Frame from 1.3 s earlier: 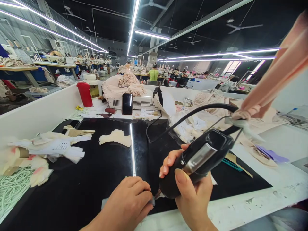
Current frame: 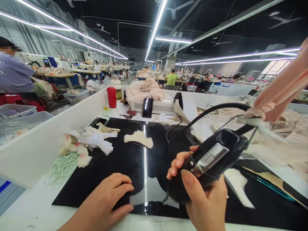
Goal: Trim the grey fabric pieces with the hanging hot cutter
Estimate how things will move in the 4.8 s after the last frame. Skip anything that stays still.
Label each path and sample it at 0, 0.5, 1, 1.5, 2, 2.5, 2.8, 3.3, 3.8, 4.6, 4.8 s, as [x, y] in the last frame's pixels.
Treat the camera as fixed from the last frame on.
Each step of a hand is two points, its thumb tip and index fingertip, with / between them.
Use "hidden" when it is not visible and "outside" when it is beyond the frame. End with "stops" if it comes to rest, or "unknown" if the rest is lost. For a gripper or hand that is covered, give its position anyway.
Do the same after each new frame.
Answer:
black hot cutter: [206, 164] [169, 159] [165, 158] [163, 157] [163, 162] [192, 154] [189, 155] [178, 150] [180, 149] [177, 152] [174, 155]
sheer grey fabric piece: [153, 194] [143, 198] [141, 197] [139, 197] [137, 198] [150, 197] [152, 196] [148, 190] [147, 191] [145, 191] [144, 192]
left hand: [127, 204]/[134, 192] [129, 201]/[129, 202] [126, 200]/[131, 193] [123, 196]/[131, 191] [121, 192]/[131, 194] [131, 192]/[141, 197] [140, 214]/[153, 189] [137, 209]/[149, 182] [137, 211]/[151, 182] [134, 209]/[148, 181] [133, 210]/[148, 178]
right hand: [182, 166]/[191, 152] [151, 162]/[160, 148] [147, 162]/[157, 148] [146, 161]/[155, 149] [146, 166]/[154, 152] [173, 153]/[182, 145] [170, 156]/[179, 145] [161, 151]/[170, 141] [162, 152]/[171, 141] [159, 154]/[167, 144] [156, 157]/[165, 145]

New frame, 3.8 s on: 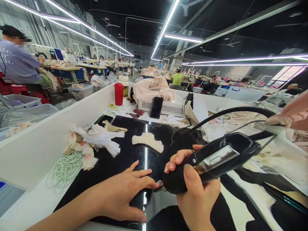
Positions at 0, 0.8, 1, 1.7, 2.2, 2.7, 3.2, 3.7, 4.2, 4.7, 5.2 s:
black hot cutter: [208, 162] [205, 164] [203, 168] [203, 169] [223, 163] [218, 163] [214, 166] [216, 175] [222, 188] [244, 168] [226, 174]
sheer grey fabric piece: [158, 201] [156, 201] [154, 202] [150, 201] [151, 181] [155, 185] [154, 188] [154, 193] [153, 196] [163, 188] [160, 190]
left hand: [147, 224]/[162, 191] [144, 222]/[159, 189] [143, 223]/[159, 186] [138, 216]/[156, 189] [128, 162]/[140, 168] [147, 185]/[155, 185] [152, 230]/[162, 190] [157, 230]/[166, 191] [156, 230]/[167, 192] [152, 203]/[157, 206] [150, 202]/[158, 206]
right hand: [185, 162]/[195, 150] [181, 165]/[189, 152] [179, 168]/[188, 154] [181, 170]/[188, 154] [198, 158]/[208, 149] [194, 160]/[203, 149] [191, 162]/[202, 154] [191, 172]/[199, 158] [195, 185]/[200, 168] [215, 164]/[228, 156] [198, 173]/[208, 160]

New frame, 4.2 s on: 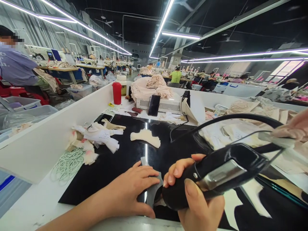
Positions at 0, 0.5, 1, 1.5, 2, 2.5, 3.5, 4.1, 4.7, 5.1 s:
black hot cutter: [212, 175] [234, 158] [216, 164] [216, 158] [217, 170] [216, 177] [224, 163] [232, 161] [262, 143] [262, 143]
sheer grey fabric piece: [152, 189] [161, 181] [159, 184] [161, 185] [160, 188] [158, 190] [166, 190] [167, 190] [160, 190] [149, 169]
left hand: [155, 220]/[165, 185] [151, 195]/[156, 197] [149, 195]/[157, 198] [149, 209]/[159, 199] [147, 212]/[160, 199] [147, 211]/[160, 200] [157, 220]/[171, 194] [155, 204]/[166, 189] [149, 185]/[151, 188] [148, 161]/[146, 161]
right hand: [188, 174]/[194, 159] [208, 155]/[221, 148] [192, 163]/[202, 152] [194, 157]/[204, 148] [192, 168]/[201, 155] [191, 176]/[198, 160] [206, 158]/[217, 150] [210, 155]/[222, 149] [190, 179]/[189, 172] [158, 163]/[158, 167]

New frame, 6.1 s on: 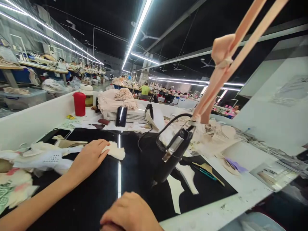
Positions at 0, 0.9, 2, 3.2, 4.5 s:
sheer grey fabric piece: hidden [173, 186] [192, 179] [140, 212] [131, 191]
left hand: [108, 150]/[110, 146] [167, 208]/[171, 206] [169, 212]/[171, 211] [137, 197]/[127, 200] [120, 203]/[127, 200]
right hand: [101, 226]/[105, 221] [179, 201]/[175, 206] [209, 169]/[202, 174] [154, 209]/[152, 199] [142, 198]/[138, 200]

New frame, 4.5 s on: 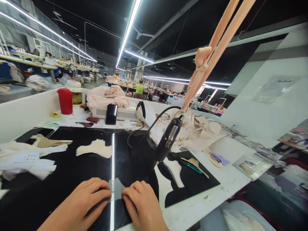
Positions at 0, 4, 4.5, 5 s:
sheer grey fabric piece: hidden [118, 216] [122, 220] [114, 208]
left hand: [104, 202]/[112, 198] [113, 222]/[114, 212] [117, 221]/[106, 227] [115, 204]/[110, 205]
right hand: [128, 195]/[124, 197] [117, 217]/[119, 227] unknown

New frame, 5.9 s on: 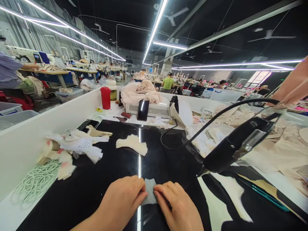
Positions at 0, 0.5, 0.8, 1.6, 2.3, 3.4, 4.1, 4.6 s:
black hot cutter: [236, 144] [236, 144] [236, 144] [236, 144] [226, 149] [193, 154] [191, 155] [183, 154]
sheer grey fabric piece: [150, 191] [150, 191] [150, 191] [152, 190] [162, 206] stops
sheer grey fabric piece: [150, 192] [150, 192] [150, 191] [153, 191] [162, 206] stops
left hand: [142, 192]/[140, 196] [141, 188]/[140, 195] [143, 187]/[144, 194] [159, 207]/[157, 196] [166, 227]/[158, 204] [164, 224]/[154, 205] stops
right hand: [159, 191]/[155, 193] [159, 190]/[155, 194] [158, 191]/[155, 194] [162, 192]/[156, 190] [209, 152]/[209, 144] [177, 155]/[184, 148] [173, 156]/[180, 147] [168, 154]/[174, 148]

